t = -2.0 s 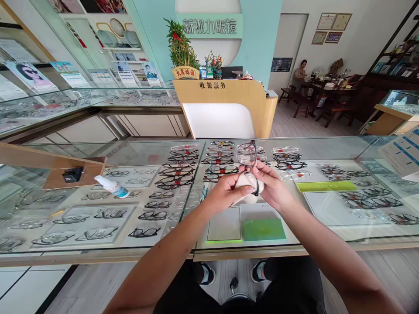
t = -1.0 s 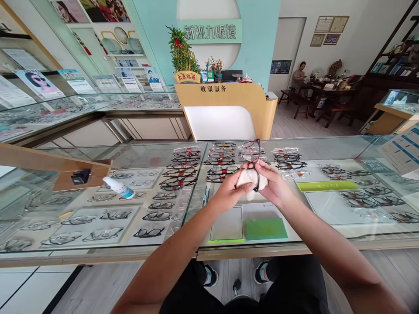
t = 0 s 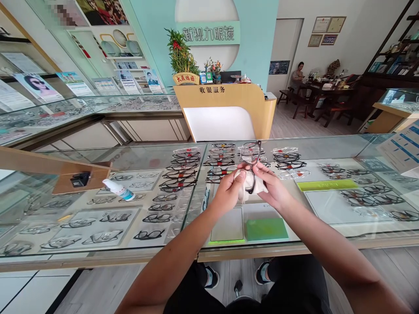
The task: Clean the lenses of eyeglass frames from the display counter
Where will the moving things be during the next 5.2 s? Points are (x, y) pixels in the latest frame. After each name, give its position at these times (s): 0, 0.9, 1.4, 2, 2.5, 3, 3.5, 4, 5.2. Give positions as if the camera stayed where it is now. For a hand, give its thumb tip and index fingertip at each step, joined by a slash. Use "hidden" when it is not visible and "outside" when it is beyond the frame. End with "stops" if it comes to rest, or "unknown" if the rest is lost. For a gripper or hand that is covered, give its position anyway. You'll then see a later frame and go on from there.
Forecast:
dark-framed eyeglasses: (251, 165) (250, 164) (250, 164) (250, 166) (254, 165) (245, 178) (244, 181) stops
beige cleaning cloth: (249, 182) (248, 183) (248, 182) (245, 185) (237, 177) (234, 176) (232, 176) (233, 174) (234, 177)
left hand: (246, 172)/(250, 179) (256, 180)/(252, 172) (257, 184)/(254, 175) (253, 180)/(250, 177) (227, 162)/(233, 171) unknown
right hand: (252, 167)/(251, 168) (252, 166)/(250, 167) (253, 166)/(250, 166) (251, 169)/(249, 168) (256, 165)/(255, 169) (245, 179)/(247, 183) (245, 180)/(245, 183) (246, 177)/(246, 181) (245, 181)/(244, 183)

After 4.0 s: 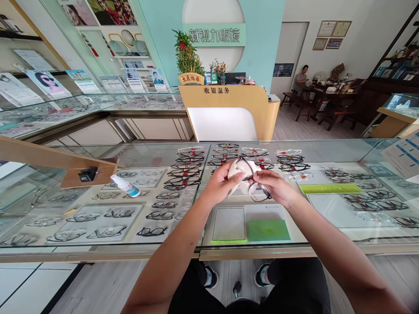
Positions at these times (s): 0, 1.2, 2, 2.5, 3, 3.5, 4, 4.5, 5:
dark-framed eyeglasses: (252, 180) (252, 182) (268, 136) (248, 118) (247, 121) (262, 112) (266, 126) (269, 116) (250, 90)
beige cleaning cloth: (239, 174) (240, 177) (231, 139) (225, 124) (230, 125) (206, 130) (226, 133) (216, 128) (198, 121)
left hand: (246, 173)/(244, 169) (241, 169)/(240, 174) (225, 116)/(230, 127) (217, 91)/(229, 101) (211, 89)/(233, 95) (217, 96)/(220, 93) (262, 148)/(250, 98) (256, 135)/(234, 83) (236, 112)/(191, 71)
right hand: (252, 177)/(252, 181) (251, 181)/(249, 183) (273, 139)/(269, 146) (251, 123)/(253, 134) (245, 134)/(242, 139) (266, 113)/(265, 126) (269, 124)/(274, 145) (304, 105)/(298, 107) (275, 117)/(308, 57)

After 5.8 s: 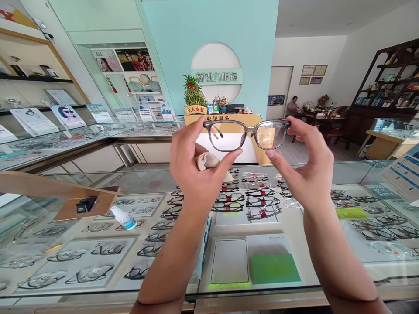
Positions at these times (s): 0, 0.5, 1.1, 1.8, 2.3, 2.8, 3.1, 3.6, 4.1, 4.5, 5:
dark-framed eyeglasses: (247, 135) (251, 137) (248, 135) (247, 135) (249, 135) (252, 136) (252, 138) (257, 141) stops
beige cleaning cloth: (209, 163) (214, 163) (218, 158) (220, 161) (220, 162) (221, 161) (222, 162) (224, 167) (225, 165) (227, 163) (223, 167)
left hand: (236, 152)/(203, 120) (242, 151)/(212, 122) (239, 148)/(214, 121) (243, 149)/(213, 125) (244, 149)/(212, 122) (242, 148)/(216, 121) (244, 150)/(215, 121) (251, 155)/(214, 122) (248, 153)/(216, 122) (249, 153)/(219, 121) (255, 155)/(217, 125)
right hand: (270, 152)/(284, 119) (270, 153)/(283, 122) (265, 155)/(287, 117) (267, 152)/(279, 123) (277, 147)/(282, 124) (296, 145)/(292, 122) (300, 142)/(293, 126) (298, 134)/(289, 134) (299, 134)/(289, 134) (302, 131)/(291, 132) (298, 134)/(289, 134)

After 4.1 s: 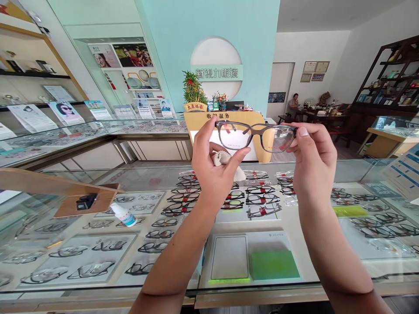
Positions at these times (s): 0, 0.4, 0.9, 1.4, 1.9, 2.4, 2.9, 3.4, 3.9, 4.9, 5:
dark-framed eyeglasses: (256, 137) (258, 136) (257, 139) (260, 127) (262, 140) (267, 157) (259, 152) (273, 195) (307, 216) (303, 211) (311, 216)
beige cleaning cloth: (225, 162) (227, 161) (223, 165) (231, 182) (236, 185) (239, 184) (236, 191) (213, 167) (219, 170) (230, 172) (230, 173)
left hand: (249, 150)/(215, 118) (249, 150)/(219, 117) (255, 152)/(217, 121) (233, 131)/(247, 138) (245, 140)/(260, 150) (246, 153)/(251, 141) (252, 144)/(258, 160) (209, 119)/(219, 136) (212, 123)/(226, 137) (232, 129)/(236, 140) (233, 129)/(236, 141)
right hand: (301, 130)/(290, 130) (305, 127)/(293, 128) (300, 131)/(291, 131) (268, 149)/(267, 139) (263, 158)/(262, 154) (267, 166)/(264, 161) (263, 170)/(261, 165) (287, 185)/(286, 182) (316, 217)/(310, 214) (309, 204)/(307, 204) (307, 198)/(304, 198)

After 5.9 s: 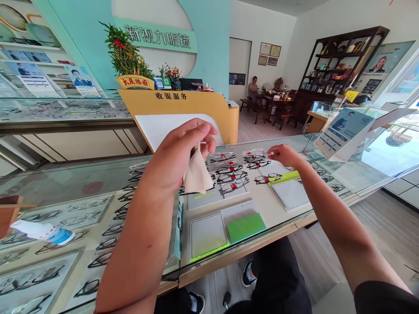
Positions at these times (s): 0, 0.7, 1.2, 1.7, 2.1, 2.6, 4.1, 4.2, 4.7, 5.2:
beige cleaning cloth: (197, 173) (202, 187) (204, 188) (194, 194) (187, 196) (186, 198) (218, 233) (221, 224) (217, 225) (217, 225)
clear-framed eyeglasses: (267, 157) (216, 165) (213, 163) (222, 172) (223, 168) (223, 168) (258, 146) (260, 146) stops
small white spray bottle with blue label: (44, 232) (44, 232) (44, 232) (44, 232) (44, 232) (44, 232) (44, 232) (44, 232) (44, 232) (34, 233)
left hand: (212, 122)/(214, 135) (211, 164)/(210, 167) (215, 168)/(210, 170) (197, 168)/(193, 174) (170, 155)/(197, 151) (155, 158)/(198, 148) (240, 215)/(231, 209) (229, 212)/(222, 207) (48, 235)/outside (74, 220)/(4, 236)
right hand: (267, 157)/(266, 157) (223, 166)/(213, 165) (220, 165)/(219, 167) (227, 173)/(226, 174) (230, 166)/(228, 168) (228, 168)/(225, 169) (253, 145)/(251, 147) stops

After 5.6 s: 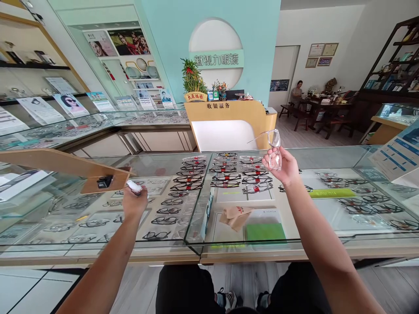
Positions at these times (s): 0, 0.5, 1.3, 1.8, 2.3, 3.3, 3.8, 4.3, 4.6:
clear-framed eyeglasses: (274, 149) (267, 150) (242, 163) (237, 169) (234, 171) (246, 161) (256, 155) stops
small white spray bottle with blue label: (135, 188) (198, 160) (218, 172) (213, 171) (220, 172) (204, 162) (175, 170) (151, 177) (152, 174)
left hand: (147, 189)/(138, 188) (205, 159)/(201, 156) (209, 156)/(221, 176) (208, 155)/(219, 178) (227, 167)/(221, 180) (209, 156)/(212, 167) unknown
right hand: (278, 147)/(276, 151) (271, 149)/(267, 152) (244, 166)/(244, 170) (238, 171)/(240, 175) (234, 174)/(236, 179) (249, 161)/(249, 165) (259, 154)/(257, 159) stops

